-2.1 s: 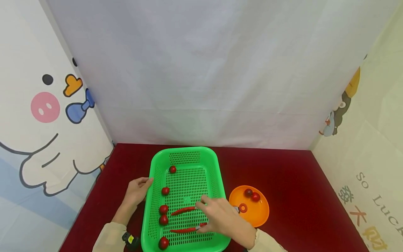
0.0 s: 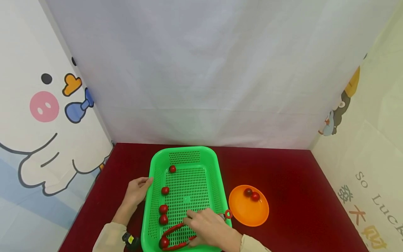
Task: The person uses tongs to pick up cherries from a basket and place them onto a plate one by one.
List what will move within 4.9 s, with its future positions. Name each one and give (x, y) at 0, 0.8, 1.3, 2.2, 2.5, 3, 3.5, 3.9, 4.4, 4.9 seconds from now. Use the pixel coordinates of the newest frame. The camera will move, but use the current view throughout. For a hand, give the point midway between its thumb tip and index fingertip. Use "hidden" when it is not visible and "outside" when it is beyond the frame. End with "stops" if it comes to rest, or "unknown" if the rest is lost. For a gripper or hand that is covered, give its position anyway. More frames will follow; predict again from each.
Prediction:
red and steel tongs: (191, 230) (200, 227) (206, 223) (215, 215) (219, 212) (227, 210) (236, 210) (245, 211) (257, 212) (266, 216)
dark red cherry: (164, 242) (170, 234) (176, 228) (182, 211) (185, 206) (194, 201) (203, 197) (214, 194) (227, 193) (238, 194)
right hand: (188, 229) (194, 225) (198, 221) (206, 212) (209, 209) (217, 207) (225, 207) (235, 206) (246, 207) (257, 210)

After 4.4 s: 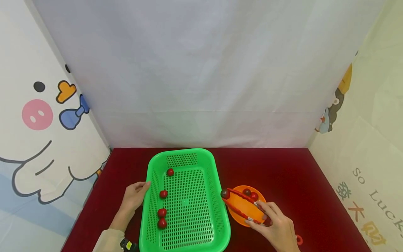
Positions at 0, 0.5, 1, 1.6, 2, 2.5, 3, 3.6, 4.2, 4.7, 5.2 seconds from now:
red and steel tongs: (256, 213) (265, 216) (273, 221) (281, 227) (282, 227) (282, 227) (282, 227) (279, 221) (271, 212) (264, 204) (255, 200)
dark red cherry: (225, 194) (236, 195) (245, 199) (254, 203) (256, 205) (256, 208) stops
right hand: (245, 208) (255, 211) (262, 215) (270, 219) (270, 221) (270, 221) (270, 220) (267, 213) (260, 205) (253, 199) (244, 195)

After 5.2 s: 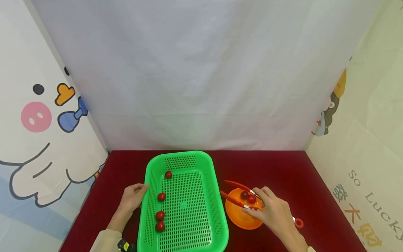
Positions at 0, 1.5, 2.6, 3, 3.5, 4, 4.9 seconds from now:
red and steel tongs: (253, 202) (225, 197) (209, 202) (203, 206) (198, 210) (193, 214) (188, 216)
right hand: (242, 197) (215, 195) (197, 201) (193, 205) (190, 209) (186, 213) (183, 218)

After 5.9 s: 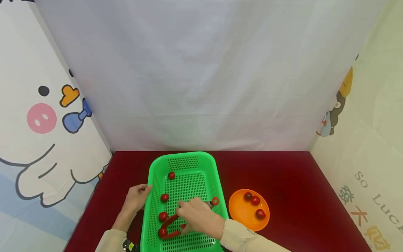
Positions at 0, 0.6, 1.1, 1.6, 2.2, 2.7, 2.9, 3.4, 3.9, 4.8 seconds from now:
red and steel tongs: (186, 219) (192, 216) (198, 214) (206, 212) (215, 209) (222, 208) (226, 207) (234, 207) (244, 208) (256, 210)
dark red cherry: (162, 232) (166, 229) (170, 226) (176, 219) (182, 211) (188, 206) (191, 204) (201, 198) (211, 196) (226, 194)
right hand: (181, 222) (187, 219) (191, 215) (198, 212) (205, 208) (212, 207) (215, 206) (224, 205) (232, 204) (245, 206)

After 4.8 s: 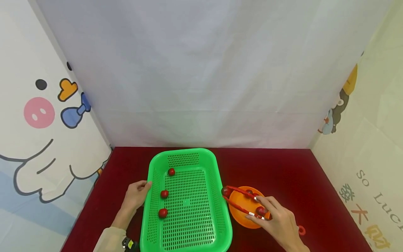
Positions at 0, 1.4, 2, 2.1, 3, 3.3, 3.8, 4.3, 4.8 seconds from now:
red and steel tongs: (257, 208) (274, 219) (279, 222) (279, 222) (281, 223) (281, 223) (282, 221) (279, 213) (274, 207)
dark red cherry: (226, 191) (245, 200) (249, 204) stops
right hand: (246, 204) (263, 213) (265, 215) (265, 216) (267, 217) (268, 217) (268, 215) (266, 207) (263, 201)

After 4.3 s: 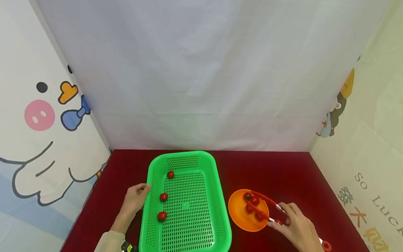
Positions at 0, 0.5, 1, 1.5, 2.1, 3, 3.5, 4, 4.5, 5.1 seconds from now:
red and steel tongs: (278, 216) (273, 210) (266, 203) (257, 197) (244, 195) (229, 194) (221, 194) (212, 196) (204, 199) (195, 202)
right hand: (265, 209) (262, 203) (257, 197) (249, 193) (235, 191) (220, 192) (213, 192) (204, 194) (196, 198) (190, 202)

